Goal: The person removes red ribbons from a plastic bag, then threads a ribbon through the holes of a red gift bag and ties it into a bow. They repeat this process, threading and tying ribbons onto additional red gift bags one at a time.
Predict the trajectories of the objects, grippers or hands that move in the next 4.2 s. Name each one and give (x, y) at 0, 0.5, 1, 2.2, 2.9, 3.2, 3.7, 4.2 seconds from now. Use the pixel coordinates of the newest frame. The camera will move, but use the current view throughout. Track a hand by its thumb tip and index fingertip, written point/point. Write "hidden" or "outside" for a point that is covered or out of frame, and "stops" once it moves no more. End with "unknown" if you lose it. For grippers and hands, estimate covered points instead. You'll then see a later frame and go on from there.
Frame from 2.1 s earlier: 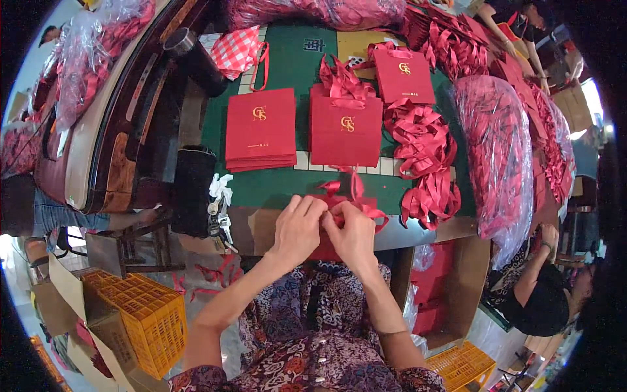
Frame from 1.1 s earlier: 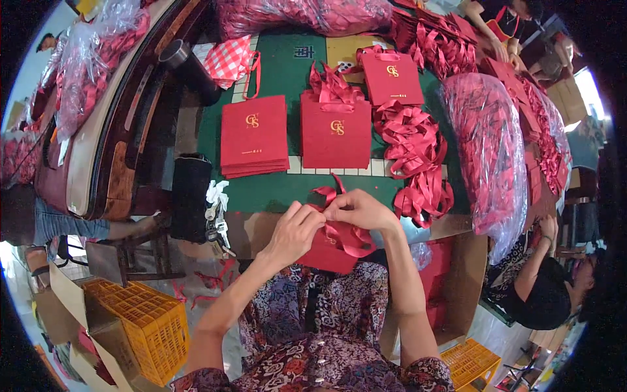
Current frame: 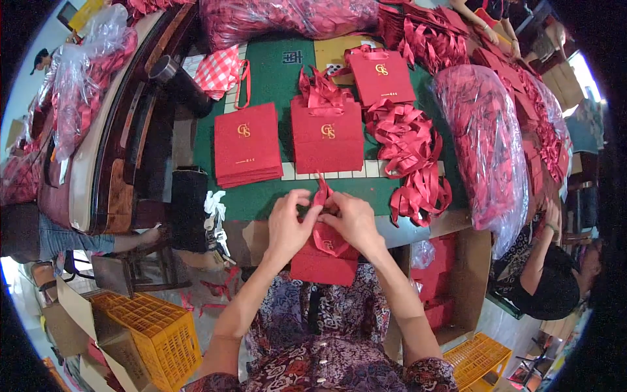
red gift bag with gold logo: (325, 251) (327, 251) (327, 249) (301, 188) (324, 144) stops
red gift bag with gold logo: (246, 139) (246, 139) (246, 139) (246, 139) (247, 140) (250, 181) (295, 232) (311, 237)
red satin ribbon: (327, 241) (331, 244) (332, 240) (301, 155) (322, 120) stops
red satin ribbon: hidden hidden hidden hidden (404, 206) (373, 210) (367, 210) (371, 224)
left hand: (317, 208)/(307, 196) (321, 206)/(316, 198) (328, 211)/(327, 204) (291, 192)/(262, 155) (285, 166)/(262, 134) (268, 212)/(260, 178) (315, 258)/(307, 224) (318, 226)/(311, 203)
right hand: (324, 216)/(331, 205) (341, 203)/(343, 199) (333, 201)/(332, 202) (365, 207)/(366, 201) (391, 217)/(392, 211) (367, 227)/(361, 214) (352, 227)/(354, 220) (329, 223)/(334, 219)

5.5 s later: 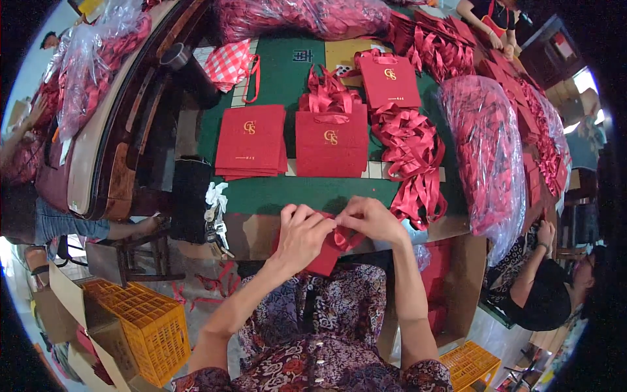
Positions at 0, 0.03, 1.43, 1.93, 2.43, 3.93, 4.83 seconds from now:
red gift bag with gold logo: (312, 244) (312, 244) (309, 235) (307, 226) (310, 227) (323, 236) (327, 245)
red satin ribbon: (344, 238) (344, 239) (334, 217) (334, 219) (334, 237) (357, 227) (353, 257)
left hand: (329, 230)/(330, 226) (328, 230)/(330, 225) (320, 219)/(313, 212) (331, 227)/(322, 207) (303, 259)/(304, 256) (304, 217)/(306, 210) (321, 229)/(323, 224)
right hand: (341, 219)/(341, 218) (340, 221)/(339, 220) (351, 213)/(353, 210) (337, 214)/(339, 214) (356, 208)/(364, 202) (315, 221)/(322, 220) (327, 218)/(328, 217)

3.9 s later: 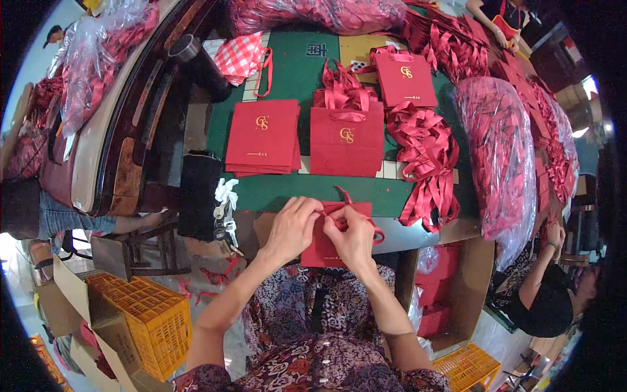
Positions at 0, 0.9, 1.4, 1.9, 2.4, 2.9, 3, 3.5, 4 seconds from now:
red gift bag with gold logo: (335, 235) (339, 245) (339, 245) (343, 242) (341, 242) (341, 239) (345, 228) (344, 217) (341, 214)
red satin ribbon: (370, 227) (366, 259) (367, 257) (348, 244) (342, 244) (343, 242) (341, 231) (346, 218) (350, 221)
left hand: (317, 216)/(319, 209) (334, 228)/(336, 223) (334, 228)/(334, 223) (325, 214)/(324, 205) (337, 199)/(332, 195) (338, 205)/(336, 192) (329, 204)/(321, 179) (310, 222)/(289, 197) (327, 231)/(320, 209)
right hand: (327, 220)/(334, 219) (340, 217)/(341, 216) (338, 218)/(336, 218) (355, 190)/(359, 187) (350, 198)/(351, 191) (360, 196)/(357, 195) (369, 191)/(367, 191) (379, 186)/(376, 187) (388, 187)/(385, 187)

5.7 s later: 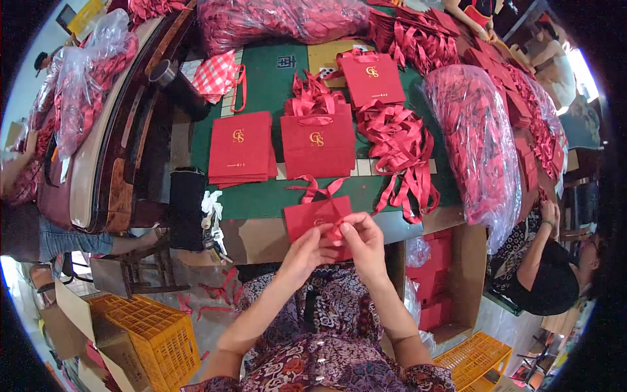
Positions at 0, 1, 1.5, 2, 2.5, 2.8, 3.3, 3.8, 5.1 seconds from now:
red gift bag with gold logo: (319, 229) (319, 229) (324, 234) (323, 236) (323, 238) (323, 239) (314, 241) (319, 239) (319, 231)
red satin ribbon: (336, 232) (377, 232) (354, 199) (353, 198) (354, 199) (354, 200) (350, 240) (350, 223) (339, 232)
left hand: (314, 230)/(332, 226) (334, 240)/(331, 229) (324, 219)/(320, 198) (322, 220)/(324, 207) (320, 221)/(322, 209) (327, 220)/(325, 212) (332, 231)/(334, 226) (328, 225)/(326, 217) (321, 245)/(330, 244)
right hand: (343, 225)/(344, 222) (383, 224)/(380, 227) (338, 215)/(342, 212) (335, 212)/(342, 214) (334, 219)/(338, 214) (335, 218)/(338, 214) (340, 219)/(340, 217) (352, 198)/(354, 196) (332, 270)/(328, 264)

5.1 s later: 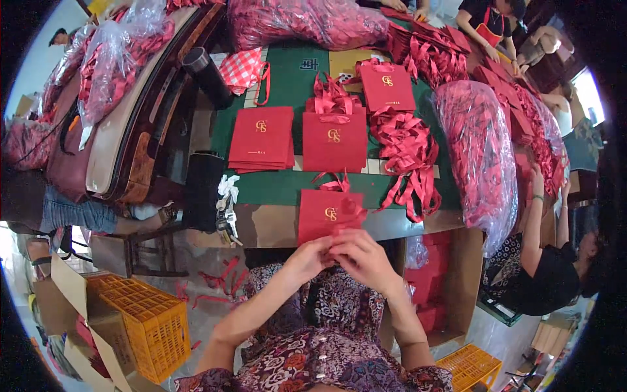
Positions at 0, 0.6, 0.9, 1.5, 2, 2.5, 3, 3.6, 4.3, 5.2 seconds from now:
red gift bag with gold logo: (329, 220) (329, 220) (329, 222) (332, 226) (342, 227) (342, 232) (337, 233) (341, 234) (339, 233) (345, 231)
red satin ribbon: (333, 182) (333, 182) (333, 182) (333, 182) (333, 182) (333, 182) (333, 182) (333, 182) (350, 177) (354, 181)
red satin ribbon: (348, 223) (348, 210) (345, 200) (361, 212) (367, 213) (348, 214) (354, 240) (347, 228) (348, 234) (354, 221)
left hand: (329, 236)/(338, 236) (313, 217)/(311, 204) (315, 204)/(314, 191) (318, 204)/(317, 201) (324, 208)/(323, 205) (333, 215)/(327, 209) (336, 216)/(331, 210) (322, 195)/(312, 189) (340, 203)/(331, 193) (340, 227)/(324, 195)
right hand: (339, 258)/(337, 251) (338, 235)/(342, 227) (330, 208)/(333, 204) (327, 213)/(334, 212) (328, 215)/(336, 214) (345, 203)/(344, 200) (334, 209)/(331, 212) (367, 183)/(371, 185) (346, 197)/(349, 197) (362, 185)/(359, 185)

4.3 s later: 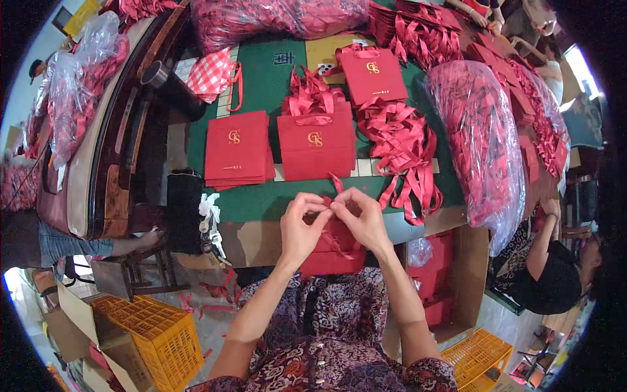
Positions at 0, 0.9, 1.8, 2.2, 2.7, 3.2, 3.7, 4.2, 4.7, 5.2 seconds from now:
red gift bag with gold logo: (331, 244) (337, 241) (308, 139) (312, 151) stops
red gift bag with gold logo: (236, 144) (236, 144) (236, 144) (236, 144) (239, 185) (305, 238) (313, 242) (311, 246) (319, 249) (312, 255)
red satin ribbon: (331, 197) (335, 200) (307, 87) hidden hidden hidden hidden hidden hidden hidden
red satin ribbon: (341, 245) (345, 230) (307, 110) (309, 128) stops
red satin ribbon: hidden hidden hidden hidden (387, 197) (389, 202) (387, 215) (387, 214) (382, 214) (343, 243)
left hand: (329, 212)/(319, 202) (332, 239)/(311, 204) (299, 135)/(273, 108) (296, 152)/(269, 120) (262, 214)/(251, 187) (322, 273)/(327, 251) (314, 228)/(310, 206) (320, 228)/(322, 217) (323, 232)/(322, 221) (333, 243)/(328, 238)
right hand: (335, 205)/(338, 205) (352, 190)/(349, 190) (350, 212)/(352, 206) (354, 213)/(354, 206) (379, 222)/(374, 211) (363, 231)/(365, 226) (330, 223)/(336, 220) (333, 225)/(335, 222) (332, 228)/(337, 223) (344, 229)/(340, 227)

